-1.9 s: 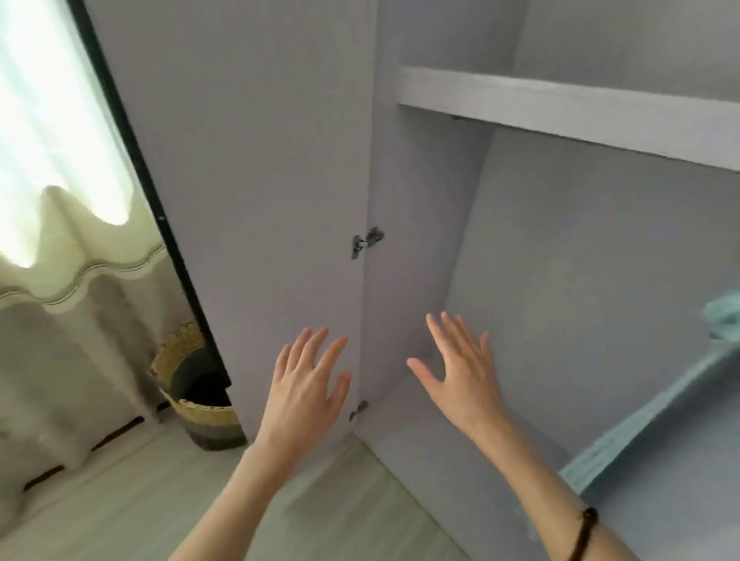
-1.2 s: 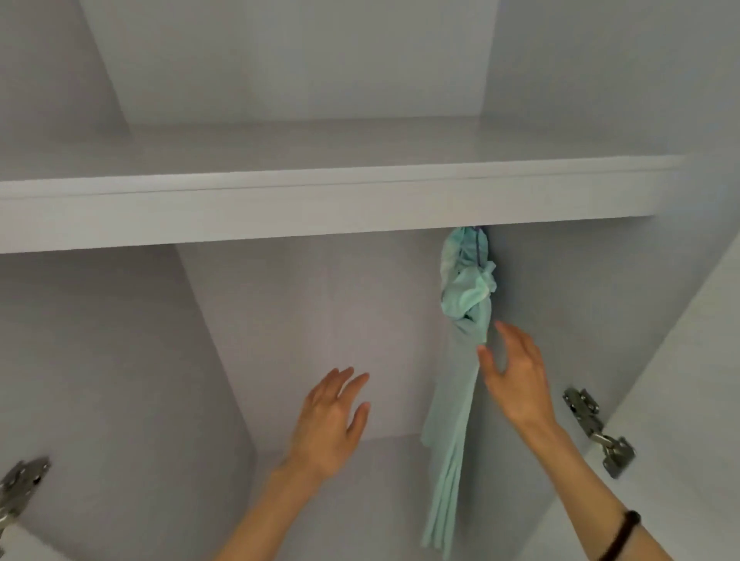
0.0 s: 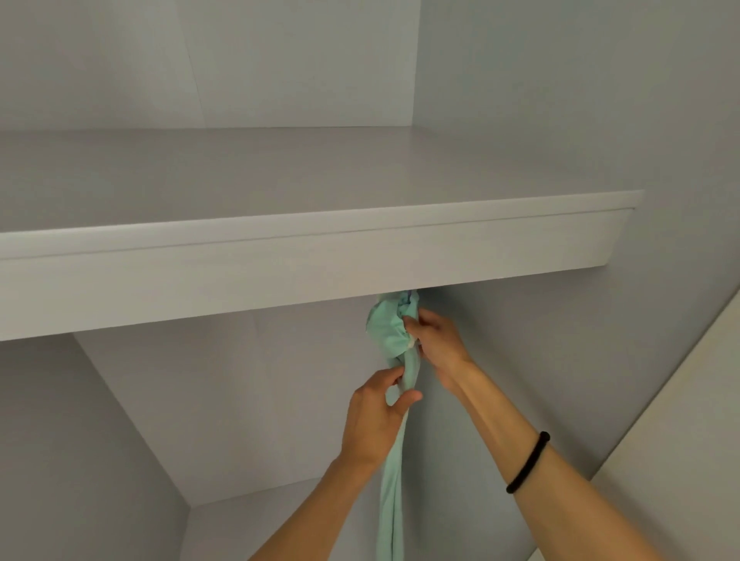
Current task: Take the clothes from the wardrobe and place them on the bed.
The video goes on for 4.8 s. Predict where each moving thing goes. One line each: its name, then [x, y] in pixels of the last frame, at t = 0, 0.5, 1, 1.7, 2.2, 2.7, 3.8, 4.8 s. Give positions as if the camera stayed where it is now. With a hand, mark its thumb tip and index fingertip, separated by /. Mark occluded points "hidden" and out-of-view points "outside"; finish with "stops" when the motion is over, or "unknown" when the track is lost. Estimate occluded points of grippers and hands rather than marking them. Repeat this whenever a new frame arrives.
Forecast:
mint green dress on purple hanger: [395, 434] [424, 441] [424, 560] outside hidden hidden hidden hidden
left hand: [420, 388]/[408, 365] [358, 387]/[364, 374] [307, 417]/[318, 410] outside unknown
right hand: [405, 324]/[395, 326] [451, 341]/[446, 335] [472, 488]/[463, 466] unknown

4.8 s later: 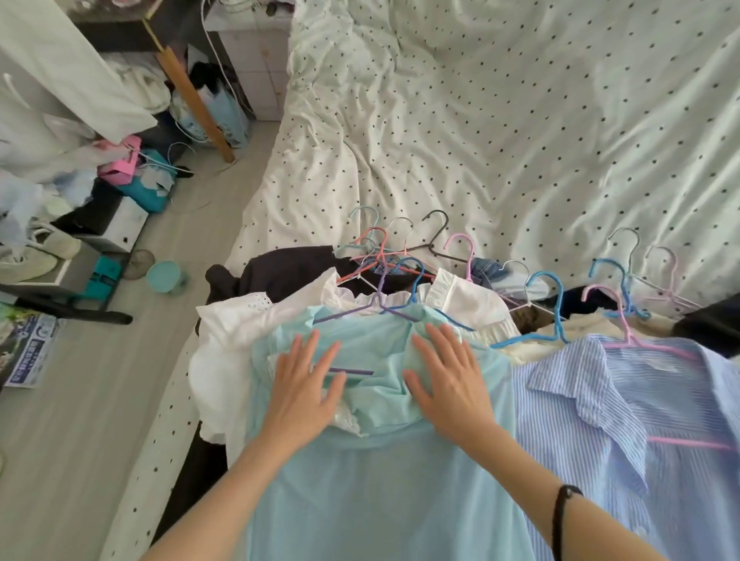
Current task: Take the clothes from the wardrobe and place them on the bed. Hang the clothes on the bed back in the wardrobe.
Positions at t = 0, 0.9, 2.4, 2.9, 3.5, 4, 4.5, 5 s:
mint green dress on purple hanger: [382, 463] outside outside hidden hidden hidden hidden hidden

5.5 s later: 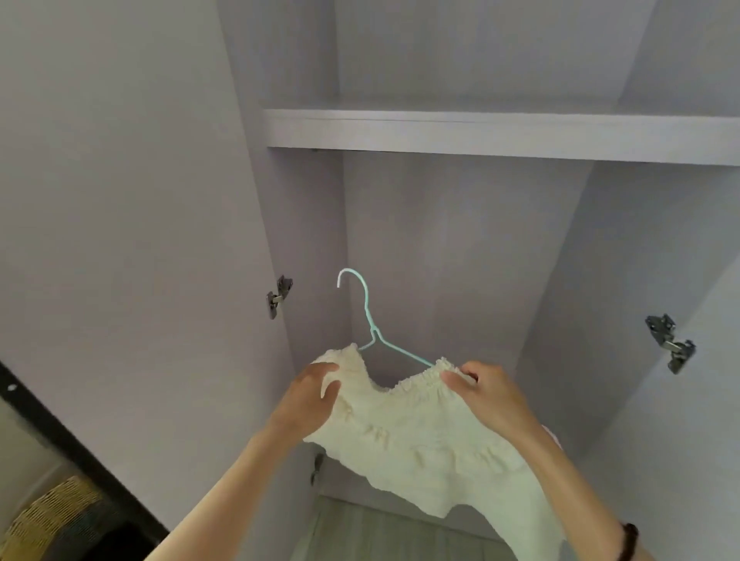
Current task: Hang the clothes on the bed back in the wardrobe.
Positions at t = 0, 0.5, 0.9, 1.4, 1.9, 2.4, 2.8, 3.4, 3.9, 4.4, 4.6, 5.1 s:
cream ruffled top on pale blue hanger: [422, 445] [399, 302] [366, 247] [347, 244] [322, 236] [314, 222] [335, 318] stops
left hand: [334, 377]/[336, 358] [314, 181]/[310, 148] [294, 153]/[302, 102] [294, 155]/[304, 104] [311, 139]/[305, 105] [312, 143]/[304, 106] [301, 244]/[297, 212] outside unknown
right hand: [445, 371]/[471, 390] [397, 266]/[402, 269] [369, 220]/[370, 222] [353, 216]/[355, 220] [309, 218]/[310, 226] [304, 228]/[313, 220] [306, 268]/[305, 243] [136, 529]/[78, 507] unknown

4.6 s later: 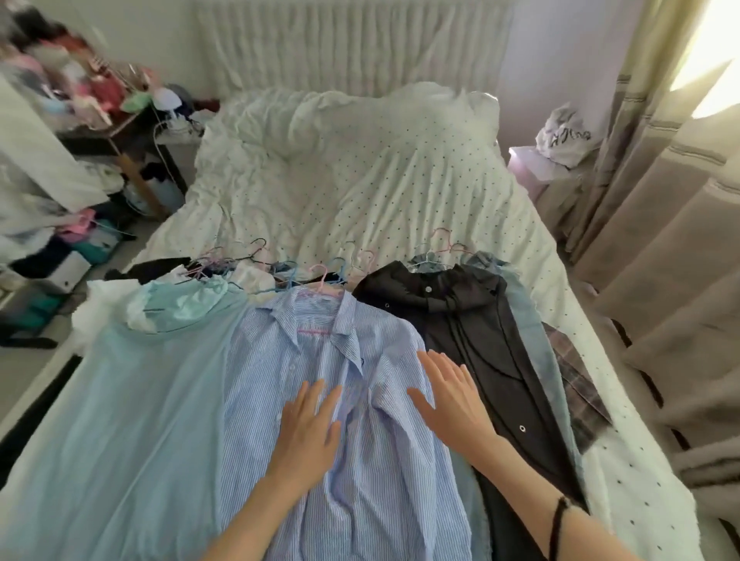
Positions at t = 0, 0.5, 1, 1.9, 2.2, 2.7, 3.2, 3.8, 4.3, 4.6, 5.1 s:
blue striped shirt on pink hanger: [335, 428] [335, 428] [327, 407] [371, 388] [444, 454] outside hidden hidden hidden hidden hidden
left hand: [338, 419]/[336, 388] [293, 327]/[297, 316] [288, 300]/[277, 291] [371, 263]/[373, 260] [500, 326]/[516, 317] unknown
right hand: [407, 384]/[418, 346] [367, 315]/[375, 303] [352, 303]/[363, 304] [467, 298]/[474, 323] [673, 466]/[672, 516] unknown

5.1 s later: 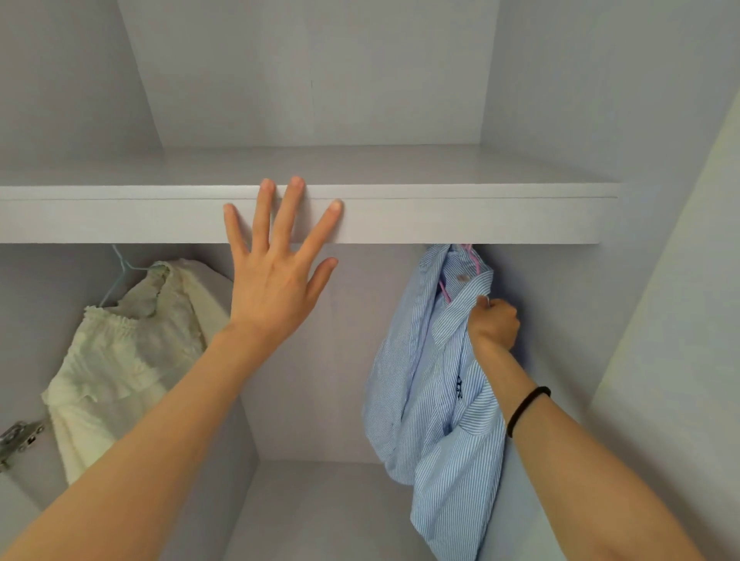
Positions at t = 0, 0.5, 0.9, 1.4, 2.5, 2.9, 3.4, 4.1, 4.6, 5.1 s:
blue striped shirt on pink hanger: [439, 399] [456, 410] [478, 369] stops
left hand: [328, 251]/[329, 198] [328, 250]/[328, 197] [309, 287]/[307, 234] outside unknown
right hand: [486, 296]/[483, 307] [499, 310]/[504, 319] [461, 327]/[482, 299] outside/[185, 516] unknown

